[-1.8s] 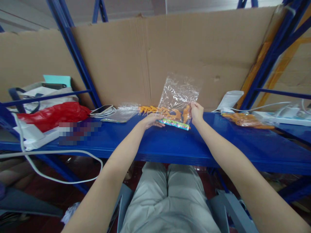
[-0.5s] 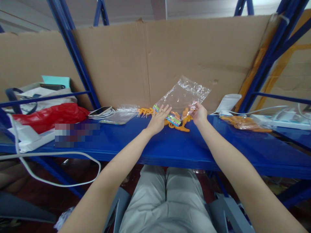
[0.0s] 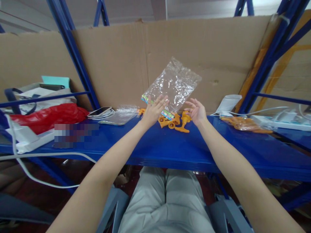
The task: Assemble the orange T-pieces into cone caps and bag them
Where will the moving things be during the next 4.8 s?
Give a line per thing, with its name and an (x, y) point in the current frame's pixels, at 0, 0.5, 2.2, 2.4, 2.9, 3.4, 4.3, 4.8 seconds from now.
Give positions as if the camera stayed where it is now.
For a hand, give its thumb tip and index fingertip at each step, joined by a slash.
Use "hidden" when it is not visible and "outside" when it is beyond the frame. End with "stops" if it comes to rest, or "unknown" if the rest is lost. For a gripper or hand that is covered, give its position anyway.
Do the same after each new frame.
clear plastic bag with colorful header: (172, 88) (121, 99) (118, 116) stops
orange T-piece: hidden (164, 120) (164, 120) (164, 120) (164, 121) (167, 104) (164, 112) (165, 114)
left hand: (158, 110)/(170, 100) (117, 111)/(127, 109) (146, 115)/(145, 112) (159, 113)/(159, 110) (163, 120)/(166, 117) (169, 115)/(171, 112) (163, 117)/(167, 113) (161, 118)/(164, 110)
right hand: (192, 97)/(190, 99) (189, 103)/(187, 103) (183, 110)/(183, 110) (180, 115)/(179, 115) (176, 119)/(175, 119) (173, 111)/(170, 114) (173, 113)/(172, 116) (176, 110)/(176, 115)

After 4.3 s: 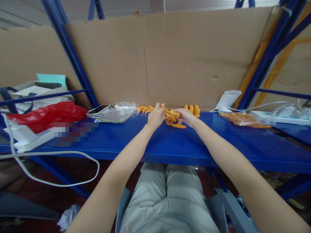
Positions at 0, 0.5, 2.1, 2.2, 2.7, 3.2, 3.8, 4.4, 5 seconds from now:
left hand: (163, 113)/(167, 110) (161, 115)/(164, 107) (165, 114)/(167, 102) (166, 114)/(167, 102) (168, 115)/(167, 105) (165, 118)/(164, 108) (160, 114)/(161, 104) (159, 115)/(157, 105) (158, 116)/(159, 106)
right hand: (172, 110)/(171, 113) (176, 106)/(175, 111) (178, 102)/(182, 112) (180, 103)/(184, 112) (180, 102)/(185, 109) (174, 108)/(179, 111) (173, 112)/(176, 112) (176, 113)/(172, 110) (174, 112)/(175, 111)

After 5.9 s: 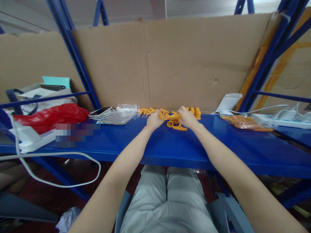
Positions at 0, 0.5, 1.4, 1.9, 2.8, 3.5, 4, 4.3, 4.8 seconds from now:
orange T-piece: (163, 116) (162, 117) (164, 117) (166, 116) (175, 109) (158, 104) (150, 109) (146, 111) (148, 110)
orange cone cap: (177, 116) (198, 117) stops
left hand: (163, 119)/(161, 111) (162, 120)/(160, 112) (164, 119)/(163, 110) (166, 119)/(169, 109) (178, 119)/(176, 122) (162, 108)/(160, 111) unknown
right hand: (182, 117)/(176, 114) (196, 115)/(198, 113) (197, 115)/(195, 115) (170, 120)/(176, 123) (171, 110)/(177, 116) (172, 124)/(168, 121) (169, 126)/(166, 120) (168, 126)/(166, 122) (170, 123)/(168, 122)

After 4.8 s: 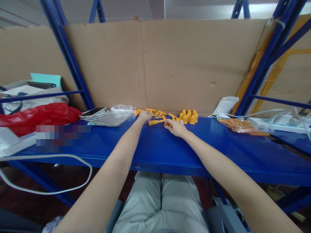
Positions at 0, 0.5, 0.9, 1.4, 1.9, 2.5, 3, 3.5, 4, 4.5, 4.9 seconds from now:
orange T-piece: (144, 112) (150, 109) hidden hidden hidden hidden hidden hidden hidden hidden hidden
orange T-piece: (161, 121) (161, 121) (161, 121) (160, 117) (161, 109) (160, 117) (160, 118) (159, 116) (159, 115) (157, 115) (156, 120)
orange cone cap: (153, 122) (153, 122) (156, 122) (160, 121) (164, 120) (171, 121) (171, 118) (170, 117) (170, 117) (170, 116) (168, 118)
left hand: (151, 117)/(153, 118) (149, 117)/(150, 117) (157, 120)/(158, 119) (157, 122)/(157, 123) (164, 114)/(164, 116) (159, 118)/(161, 107) (157, 123)/(160, 115) (157, 121)/(158, 111) (156, 119)/(158, 109) (155, 122)/(157, 111) (156, 125)/(156, 116)
right hand: (166, 126)/(164, 124) (166, 128)/(163, 126) (166, 128)/(163, 125) (166, 128)/(163, 125) (161, 124)/(162, 123) (169, 123)/(168, 119) (170, 119)/(170, 115) (169, 113)/(172, 120) (170, 114)/(172, 119) (169, 117)/(172, 116) (170, 121)/(168, 116)

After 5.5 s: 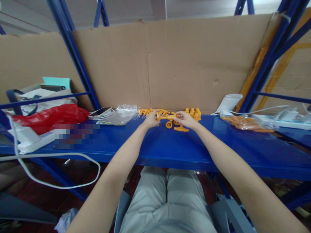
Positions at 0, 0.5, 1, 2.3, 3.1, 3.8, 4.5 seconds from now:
orange T-piece: (160, 117) (160, 117) (160, 117) (160, 118) (157, 117) (160, 114) (167, 114)
orange cone cap: (172, 117) (172, 117) (172, 117) (173, 118) (197, 110) hidden hidden
left hand: (158, 123)/(160, 112) (158, 121)/(160, 112) (160, 123)/(159, 113) (158, 123)/(159, 113) (155, 123)/(156, 113) (158, 119)/(160, 109) (163, 116)/(169, 107)
right hand: (172, 118)/(173, 116) (172, 119)/(175, 116) (174, 119)/(174, 115) (175, 121)/(174, 115) (196, 114)/(198, 110) unknown

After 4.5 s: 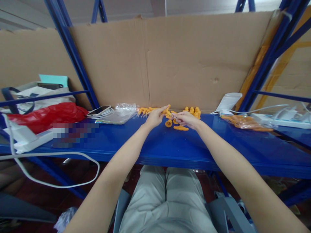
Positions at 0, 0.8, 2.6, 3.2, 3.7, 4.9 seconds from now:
orange T-piece: (166, 113) (172, 111) (151, 113) hidden hidden hidden
orange T-piece with cone cap: hidden hidden (168, 120) (173, 113) (174, 112) (170, 115)
left hand: (163, 115)/(169, 106) (169, 113)/(170, 113) (155, 117)/(156, 117) (155, 118)/(158, 116) (153, 122)/(156, 121) (164, 119)/(166, 116)
right hand: (169, 113)/(171, 121) (169, 111)/(175, 117) (168, 124)/(167, 123) (176, 109)/(176, 111) (179, 110)/(179, 110) (176, 112)/(174, 108)

